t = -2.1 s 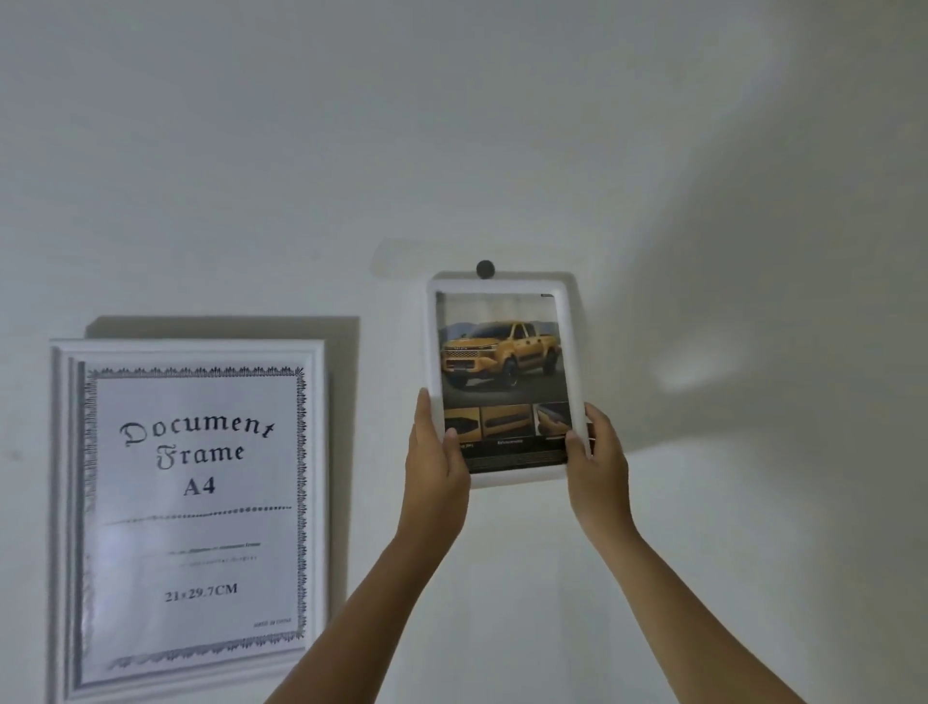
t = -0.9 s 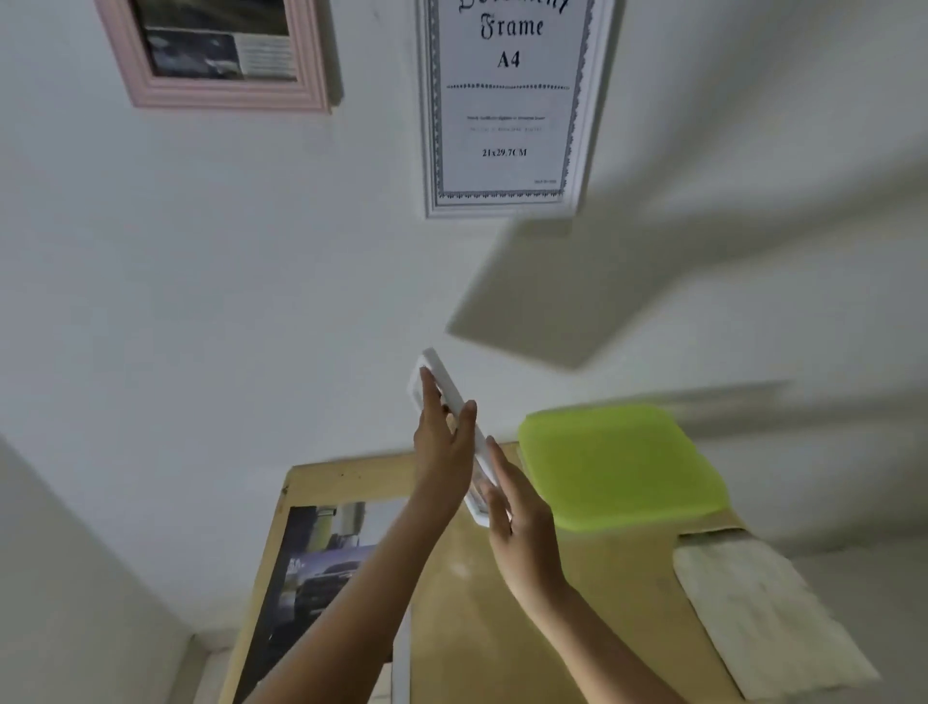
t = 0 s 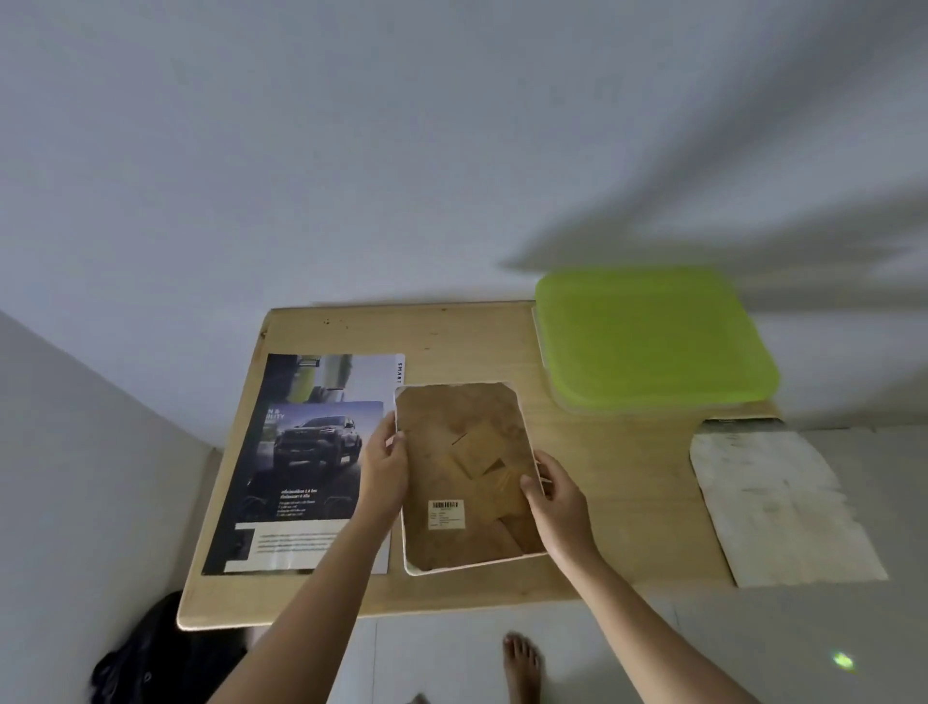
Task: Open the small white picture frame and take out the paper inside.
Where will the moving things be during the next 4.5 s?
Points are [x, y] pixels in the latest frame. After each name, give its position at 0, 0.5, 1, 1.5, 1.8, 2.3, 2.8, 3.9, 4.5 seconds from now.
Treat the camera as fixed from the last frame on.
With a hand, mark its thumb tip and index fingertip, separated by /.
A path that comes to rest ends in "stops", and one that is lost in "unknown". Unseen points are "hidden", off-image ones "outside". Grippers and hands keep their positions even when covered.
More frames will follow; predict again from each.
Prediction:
brown cardboard backing board: [468, 476] [469, 480] [465, 489] [466, 486] [466, 484] [466, 481] [467, 486] [600, 529] [611, 524]
left hand: [402, 428]/[417, 408] [415, 442]/[403, 417] [442, 504]/[400, 458] [464, 579]/[394, 481] [464, 577]/[392, 479] [465, 575]/[391, 478] [464, 584]/[392, 480] [464, 591]/[398, 489] [463, 591]/[399, 492]
right hand: [526, 479]/[523, 453] [517, 493]/[533, 463] [501, 436]/[511, 410] [480, 429]/[500, 400] [475, 429]/[501, 399] [484, 432]/[504, 395] [513, 481]/[522, 425] [657, 525]/[665, 502] [558, 519]/[567, 481]

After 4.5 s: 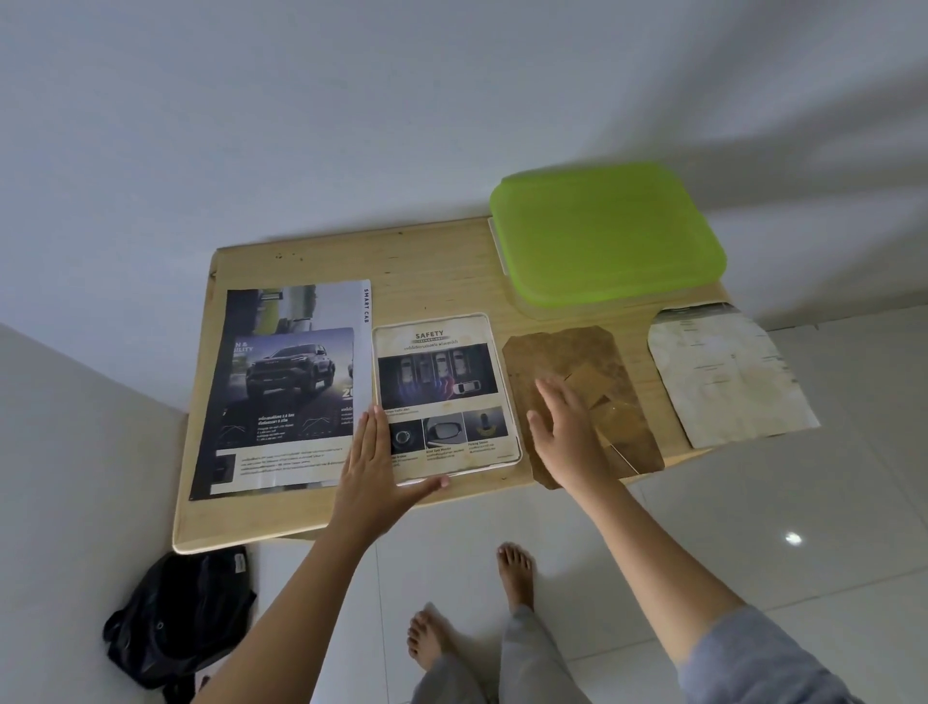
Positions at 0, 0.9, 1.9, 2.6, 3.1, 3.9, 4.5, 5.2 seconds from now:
yellow truck print with SAFETY page on reverse: [444, 398] [444, 398] [444, 393] [446, 378] [504, 354] [717, 389] [689, 384] [684, 379]
left hand: [449, 479]/[378, 404] [443, 479]/[374, 410] [441, 478]/[373, 407] [444, 474]/[377, 401] [501, 458]/[466, 383] [729, 427]/[697, 381] [717, 402]/[676, 367] [719, 400]/[678, 366]
right hand: [531, 408]/[538, 375] [454, 428]/[478, 378] [483, 393]/[486, 360] [494, 391]/[487, 347] [574, 380]/[575, 334] [814, 396]/[801, 359] [776, 387]/[772, 357] [768, 382]/[766, 352]

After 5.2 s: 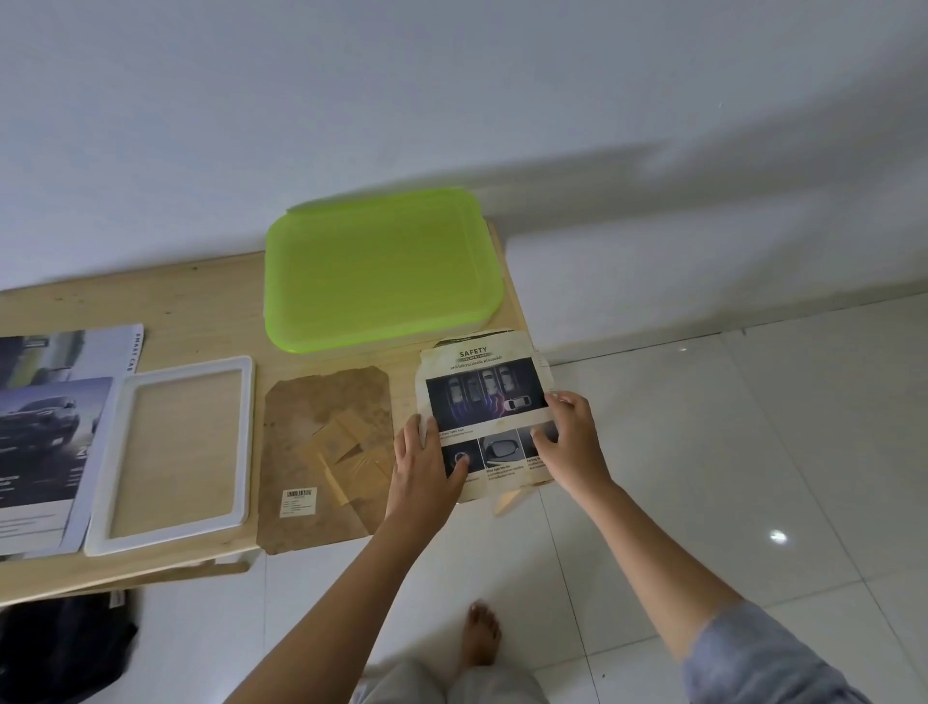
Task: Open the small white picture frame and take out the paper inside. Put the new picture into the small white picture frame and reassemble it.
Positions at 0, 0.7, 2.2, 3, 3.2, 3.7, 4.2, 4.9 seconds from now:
yellow truck print with SAFETY page on reverse: [490, 415] [497, 416] [516, 413] stops
dark truck print with car interior on reverse: [36, 464] [36, 464] [41, 471] [29, 467] [31, 463] outside [17, 416] [194, 463]
left hand: [466, 450]/[434, 411] [408, 408]/[389, 378] outside outside outside outside outside [117, 438]/[112, 405]
right hand: [537, 425]/[542, 392] [530, 380]/[535, 349] [18, 461]/[42, 429] [34, 452]/[55, 418] [14, 449]/[37, 415] outside [43, 405]/[67, 359] [216, 453]/[238, 410]

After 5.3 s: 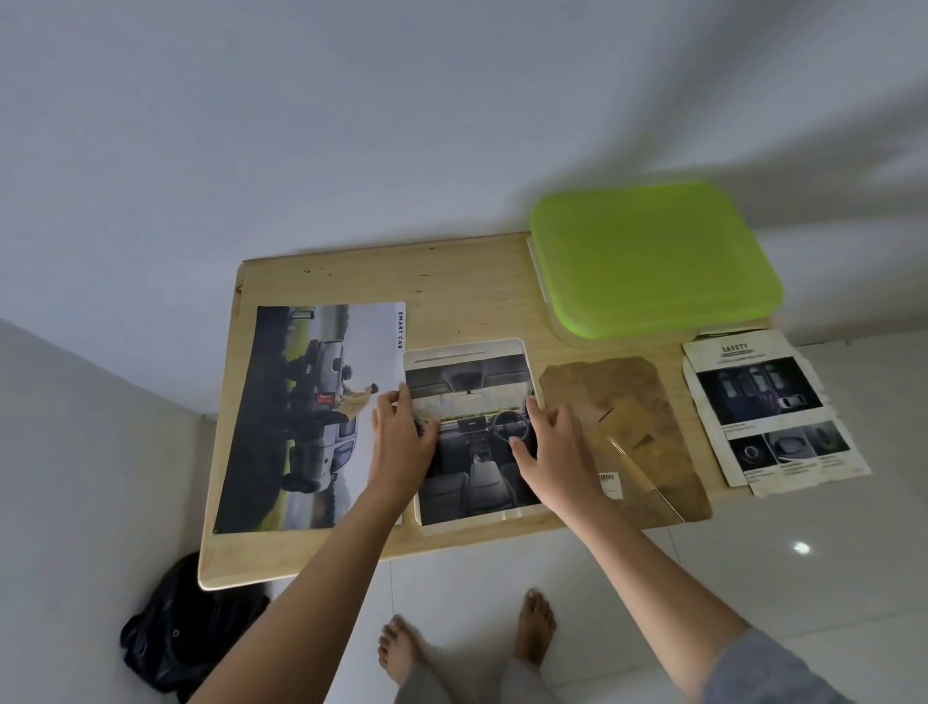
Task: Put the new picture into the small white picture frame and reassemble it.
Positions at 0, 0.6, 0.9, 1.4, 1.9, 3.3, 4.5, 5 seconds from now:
brown cardboard backing board: [622, 440] [622, 440] [622, 440] [619, 445] [657, 442] [473, 440] [470, 429] [470, 430]
left hand: [436, 413]/[408, 381] [447, 402]/[423, 372] [601, 452]/[583, 421] [619, 466]/[582, 436] [648, 469]/[609, 414] [461, 452]/[405, 410] [456, 446]/[401, 406] [453, 471]/[399, 410]
right hand: [513, 433]/[527, 394] [538, 420]/[548, 381] [646, 433]/[662, 395] [674, 431]/[677, 404] [719, 427]/[713, 397] [522, 426]/[534, 390] [492, 401]/[508, 374] [508, 448]/[528, 394]

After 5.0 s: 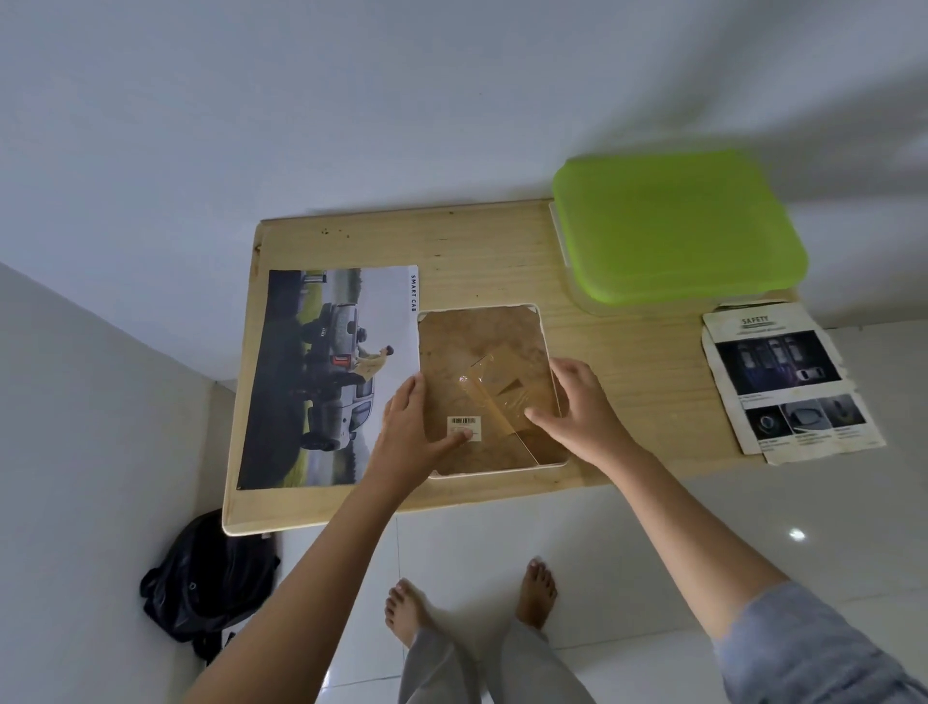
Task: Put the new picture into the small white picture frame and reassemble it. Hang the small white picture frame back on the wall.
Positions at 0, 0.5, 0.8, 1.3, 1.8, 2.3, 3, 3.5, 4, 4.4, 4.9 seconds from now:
small white picture frame: [489, 389] [487, 390] [488, 392] [488, 390] [486, 390] [485, 391] [491, 383] [509, 311] [441, 276] [475, 246] outside
brown cardboard backing board: [489, 389] [487, 390] [488, 392] [488, 390] [486, 390] [485, 391] [491, 383] [506, 322] hidden hidden hidden
dark truck print with car interior on reverse: hidden hidden hidden hidden hidden hidden hidden hidden hidden [476, 241] outside
left hand: [472, 427]/[419, 368] [471, 449]/[420, 373] [473, 449]/[422, 374] [472, 451]/[421, 374] [475, 444]/[421, 378] [464, 445]/[419, 384] [460, 430]/[425, 388] [505, 277]/[478, 230] [427, 243]/[383, 187] [376, 150]/[354, 113] outside
right hand: [527, 406]/[548, 356] [526, 437]/[548, 375] [531, 442]/[551, 385] [546, 447]/[555, 397] [539, 429]/[545, 390] [522, 435]/[526, 394] [551, 388]/[550, 367] [534, 335]/[541, 296] [452, 351]/[453, 303] [576, 268]/[577, 234] outside

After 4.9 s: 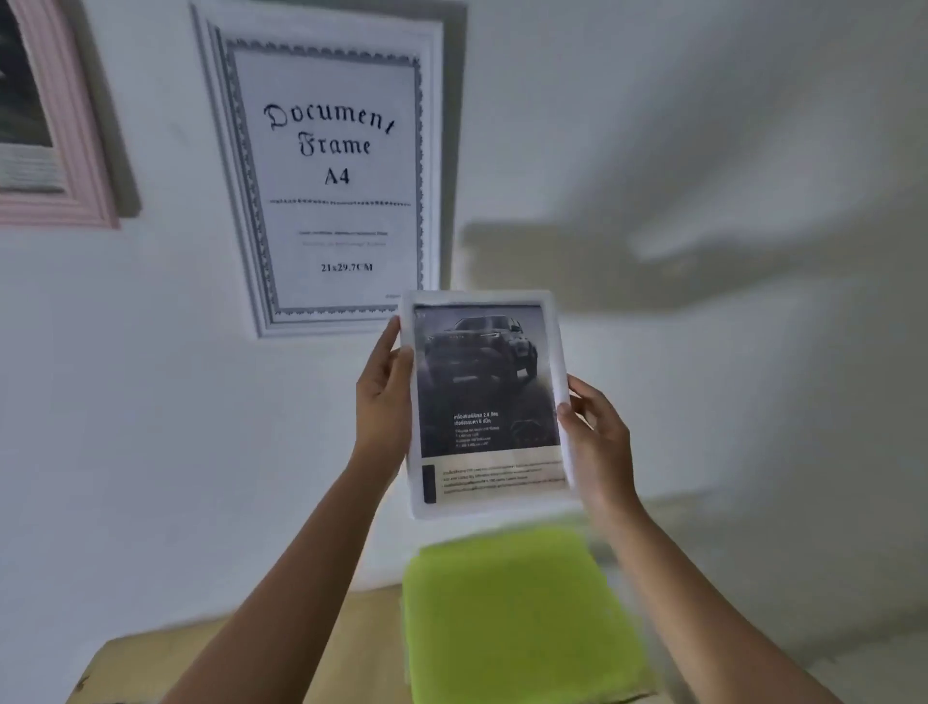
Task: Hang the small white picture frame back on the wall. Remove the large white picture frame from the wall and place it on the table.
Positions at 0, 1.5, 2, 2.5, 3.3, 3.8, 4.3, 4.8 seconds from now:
small white picture frame: [487, 402] [583, 104] [582, 102] [586, 101] stops
dark truck print with car interior on reverse: [487, 402] [584, 104] [582, 103] [586, 102] [584, 93] stops
large white document frame: [334, 181] [334, 181] [334, 181] [334, 181] [334, 181] [335, 186] [339, 232] [331, 602]
left hand: [399, 356]/[394, 322] [533, 88]/[513, 36] [528, 108]/[513, 60] [528, 120]/[513, 72] [392, 166]/[370, 115] [257, 254]/[230, 207] [253, 305]/[225, 256] [400, 492]/[334, 410]
right hand: [554, 416]/[550, 386] [642, 115]/[645, 88] [636, 142]/[649, 107] [640, 145]/[648, 116] [528, 197]/[527, 163] [432, 261]/[431, 236] [445, 306]/[453, 270] [434, 650]/[442, 575]

